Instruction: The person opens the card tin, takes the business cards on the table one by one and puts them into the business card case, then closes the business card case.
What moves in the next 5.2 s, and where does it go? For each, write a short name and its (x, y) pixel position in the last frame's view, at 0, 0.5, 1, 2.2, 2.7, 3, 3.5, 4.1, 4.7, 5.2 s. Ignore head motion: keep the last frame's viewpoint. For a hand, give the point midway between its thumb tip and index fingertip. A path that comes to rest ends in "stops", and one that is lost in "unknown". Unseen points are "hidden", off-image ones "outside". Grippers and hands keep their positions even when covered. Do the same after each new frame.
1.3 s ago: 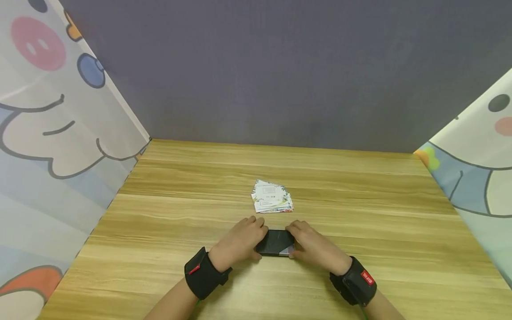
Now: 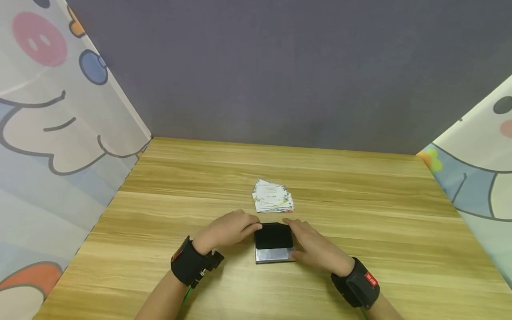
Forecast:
white business card with patterned corners: (271, 194) (271, 194) (271, 194) (271, 194) (271, 194) (271, 193) (272, 193) (273, 204) (274, 220) (273, 226)
left hand: (258, 236) (257, 220) (258, 239) (256, 243) unknown
right hand: (287, 242) (285, 238) (284, 242) (281, 193) (278, 193) (279, 193) (283, 189) (286, 200) (285, 216) (284, 222)

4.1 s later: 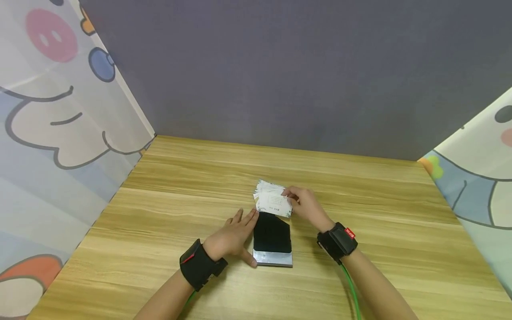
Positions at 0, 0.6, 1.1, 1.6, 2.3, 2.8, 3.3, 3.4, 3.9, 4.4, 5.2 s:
white business card with patterned corners: (274, 204) (275, 220) (274, 226) (273, 233) (272, 240) (272, 244) stops
right hand: (287, 200) (286, 217) (284, 223) (282, 228) (281, 236) (280, 243) (277, 247) (277, 247) (275, 246) (277, 229) (283, 203)

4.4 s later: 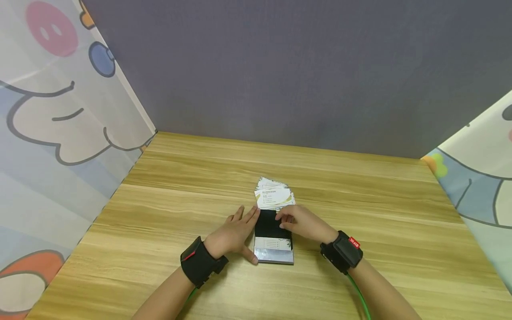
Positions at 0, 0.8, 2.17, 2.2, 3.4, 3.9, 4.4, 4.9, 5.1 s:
white business card with yellow curve: (274, 197) (274, 197) (276, 197) (276, 197) (281, 199) (279, 212) (275, 222) (275, 229) (275, 232)
right hand: (279, 227) (284, 201) (284, 199) (285, 199) (293, 196) (290, 207) (286, 218) (285, 225) (285, 227)

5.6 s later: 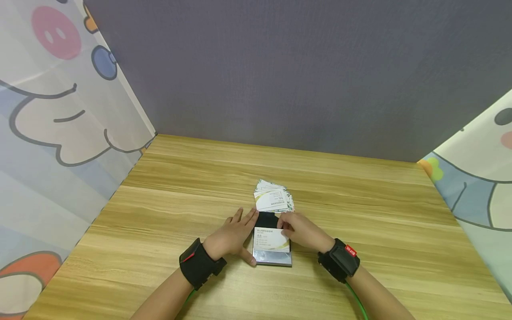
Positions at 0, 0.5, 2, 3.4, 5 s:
right hand: (280, 235) (278, 242) (273, 248) (282, 204) (278, 199)

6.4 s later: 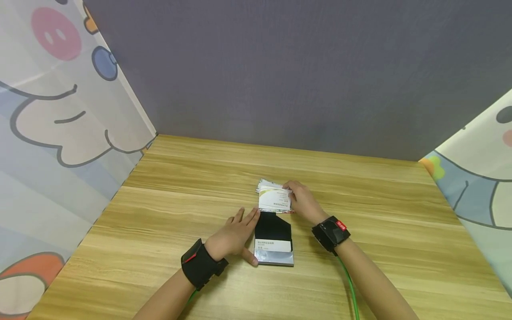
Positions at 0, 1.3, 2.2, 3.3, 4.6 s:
white business card with yellow curve: (274, 199) (276, 214) (273, 229) (273, 242) (273, 246)
right hand: (288, 194) (290, 211) (286, 226) (281, 240) (278, 239)

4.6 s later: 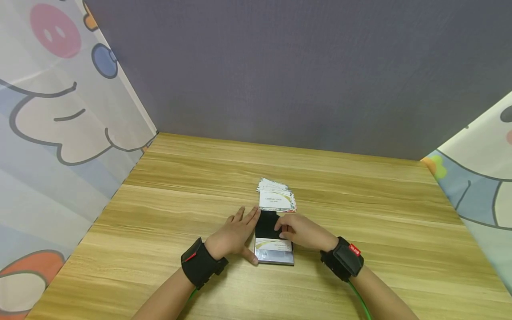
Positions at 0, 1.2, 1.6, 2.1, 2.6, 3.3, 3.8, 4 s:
right hand: (279, 238) (286, 204) (285, 200) (284, 201) (284, 201) (287, 200) (292, 197) (293, 197)

